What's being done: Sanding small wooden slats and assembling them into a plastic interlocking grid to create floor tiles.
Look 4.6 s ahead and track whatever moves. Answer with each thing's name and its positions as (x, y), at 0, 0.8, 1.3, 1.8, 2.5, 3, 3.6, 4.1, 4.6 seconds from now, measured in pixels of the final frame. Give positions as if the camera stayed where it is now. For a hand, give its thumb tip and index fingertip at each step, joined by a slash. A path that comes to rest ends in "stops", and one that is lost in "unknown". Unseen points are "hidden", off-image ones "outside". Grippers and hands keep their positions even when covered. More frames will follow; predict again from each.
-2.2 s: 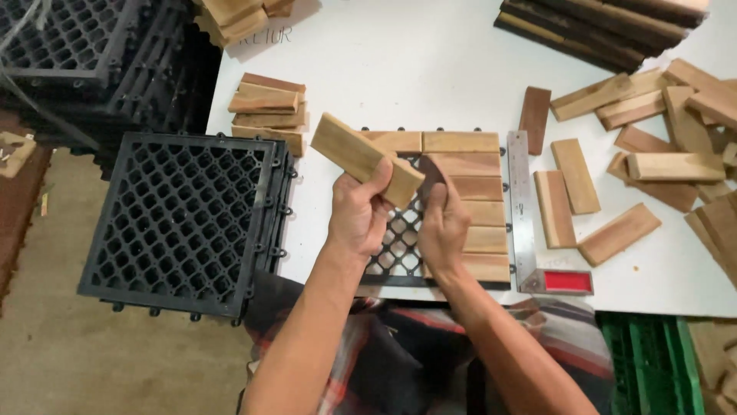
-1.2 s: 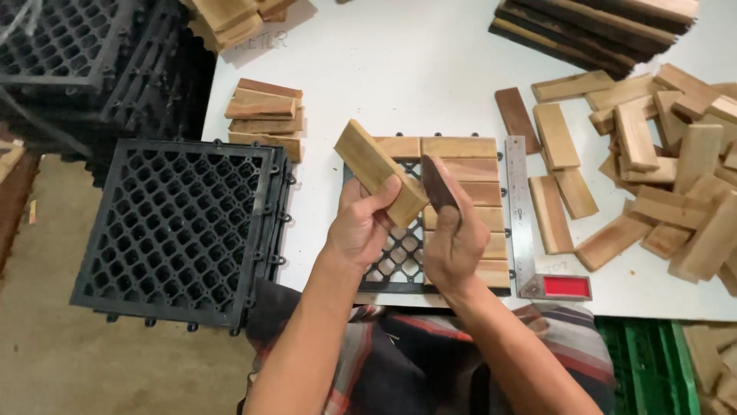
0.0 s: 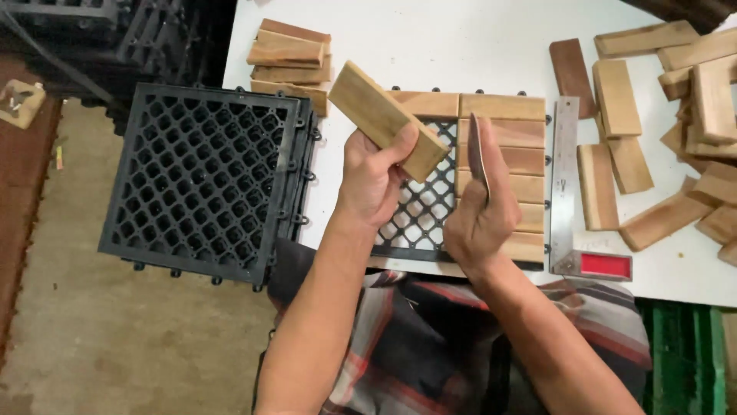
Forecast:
olive-tan wooden slat: (388, 121) (396, 126) (408, 136) (400, 131) (398, 114) (384, 109) (427, 111) (408, 115) (398, 115)
round maroon sanding disc with white back: (478, 157) (451, 161) (470, 150) (460, 186) (483, 165) (489, 167) (493, 135) (496, 134) (467, 152)
left hand: (416, 123)/(405, 111) (432, 139)/(422, 130) (435, 153)/(428, 131) (420, 138)/(415, 122) (431, 151)/(427, 129) (420, 149)/(411, 127) (448, 149)/(430, 138) (412, 120)/(415, 91) (378, 110)/(393, 85)
right hand: (483, 178)/(483, 131) (437, 183)/(441, 154) (476, 161)/(468, 132) (467, 203)/(464, 167) (499, 194)/(493, 145) (499, 198)/(506, 153) (518, 147)/(492, 130) (527, 141)/(496, 127) (481, 164)/(469, 133)

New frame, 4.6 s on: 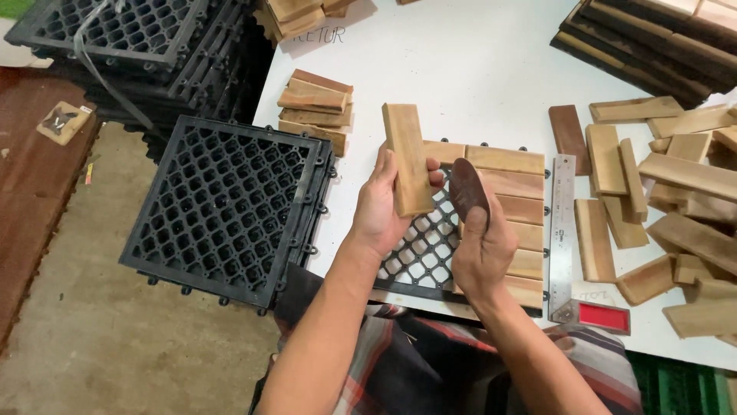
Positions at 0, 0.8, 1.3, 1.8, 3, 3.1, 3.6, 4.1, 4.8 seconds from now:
olive-tan wooden slat: (408, 159) (408, 155) (412, 170) (418, 185) (433, 170) (433, 170) (419, 176) stops
round maroon sanding disc with white back: (469, 196) (492, 200) (518, 207) (515, 193) (521, 194) stops
left hand: (390, 153)/(405, 132) (429, 176)/(425, 142) (422, 170)/(412, 160) (407, 177)/(392, 174) (429, 183)/(418, 145) (429, 181)/(419, 145) (452, 194)/(441, 155) (493, 203)/(481, 161) (716, 265)/outside
right hand: (480, 208)/(471, 179) (510, 186)/(516, 170) (520, 190)/(520, 174) (519, 180)/(526, 167) (450, 193)/(466, 159) (450, 191)/(463, 161) (495, 209)/(527, 165) (502, 178)/(533, 158) outside

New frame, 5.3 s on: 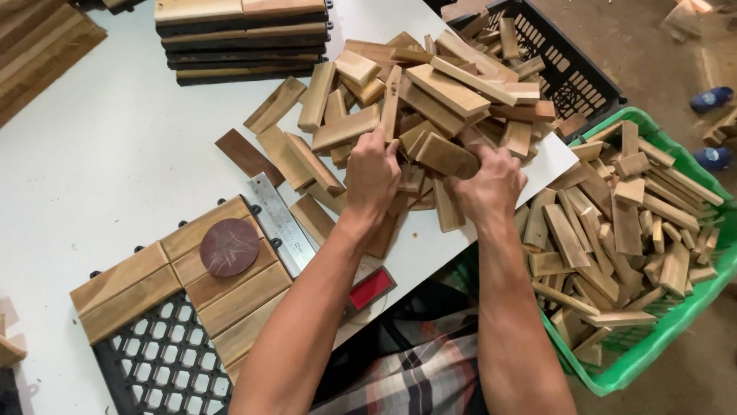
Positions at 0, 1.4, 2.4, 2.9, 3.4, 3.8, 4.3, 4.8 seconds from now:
tan wooden slat: (391, 106) (230, 219) (84, 312) (84, 295) (94, 284) (108, 282) (97, 294) (113, 304)
left hand: (401, 144)/(390, 125) (226, 205)/(199, 182) (147, 315)/(89, 275) (141, 324)/(66, 274) (117, 321)/(73, 281) (131, 306)/(130, 285) (75, 320)/(51, 308) (75, 335)/(86, 324)
right hand: (453, 182)/(469, 155) (299, 251)/(289, 225) (164, 338)/(152, 320) (177, 327)/(163, 290) (174, 309)/(155, 287) (185, 310)/(167, 285) (176, 262)/(161, 236) (182, 247)/(168, 222)

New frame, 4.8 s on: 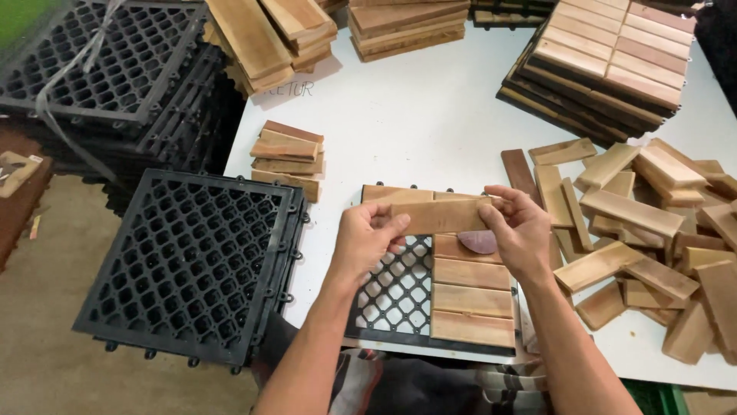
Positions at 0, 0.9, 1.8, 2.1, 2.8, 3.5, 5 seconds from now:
tan wooden slat: (441, 216) (283, 153) (280, 166) stops
light brown wooden slat: (593, 266) (593, 266) (592, 266) (612, 264) (499, 249) (441, 232) (430, 268)
left hand: (408, 217)/(402, 214) (257, 155)/(250, 145) (567, 302)/(562, 271) (588, 277)/(590, 266) (467, 241)/(461, 224) (434, 210)/(442, 215) (449, 263)/(449, 251)
right hand: (485, 209)/(489, 187) (304, 155)/(315, 140) (602, 283)/(601, 288) (635, 272)/(657, 257) (536, 255)/(542, 227) (434, 294)/(457, 251) (455, 250)/(460, 230)

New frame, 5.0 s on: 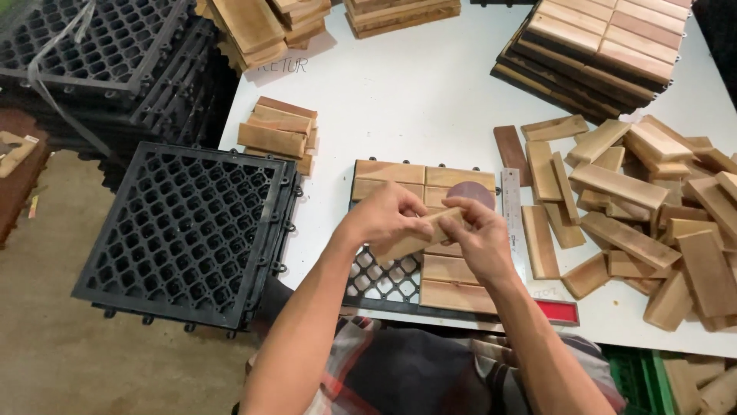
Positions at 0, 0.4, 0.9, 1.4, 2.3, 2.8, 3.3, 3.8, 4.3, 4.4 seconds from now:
light brown wooden slat: (417, 235) (386, 227) (405, 202) (383, 211) (395, 215) (392, 216) stops
left hand: (435, 229)/(435, 219) (354, 222)/(353, 214) (402, 217)/(398, 211) (367, 203)/(356, 190) (364, 224)/(358, 197) (415, 226)/(405, 191) (425, 231)/(410, 189) (424, 197)/(414, 162) (411, 240)/(407, 203) (409, 232)/(404, 213)
right hand: (443, 220)/(448, 200) (403, 244)/(411, 211) (384, 227)/(388, 229) (407, 241)/(409, 208) (413, 234)/(427, 205) (409, 255)/(439, 206) (410, 253)/(430, 207) (401, 256)/(429, 209) (437, 231)/(454, 198) (448, 226)/(467, 200)

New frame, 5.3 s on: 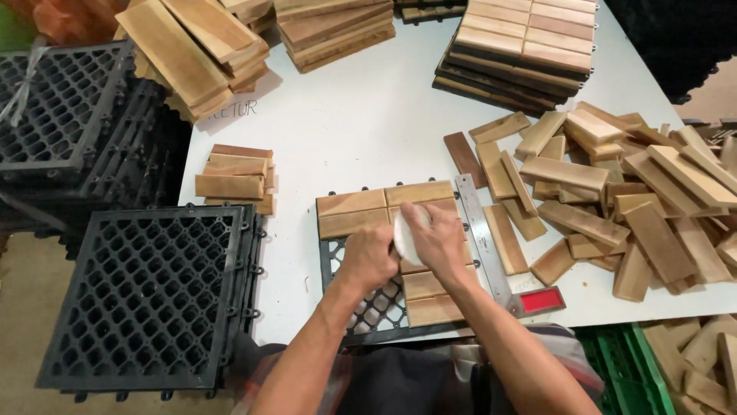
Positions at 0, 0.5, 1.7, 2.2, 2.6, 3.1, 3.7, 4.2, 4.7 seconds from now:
round maroon sanding disc with white back: (411, 234) (417, 226) (427, 221) (426, 224) (434, 222) (429, 228) (454, 225) (411, 242) (419, 254)
light brown wooden slat: (374, 251) (393, 258) (392, 246) (402, 251) (397, 252) (383, 249) (393, 241) (380, 257) (374, 274)
left hand: (405, 244)/(398, 250) (415, 260)/(407, 265) (411, 256)/(404, 251) (422, 263)/(416, 255) (419, 259)/(406, 256) (414, 247)/(413, 241) (414, 245)/(411, 234) (408, 245)/(405, 241) (418, 272)/(402, 276)
right hand: (395, 205)/(406, 224) (415, 199)/(427, 228) (423, 193)/(427, 223) (417, 198)/(431, 224) (435, 191)/(444, 224) (428, 201)/(434, 220) (457, 184)/(458, 225) (415, 197)/(423, 234) (401, 216)/(428, 246)

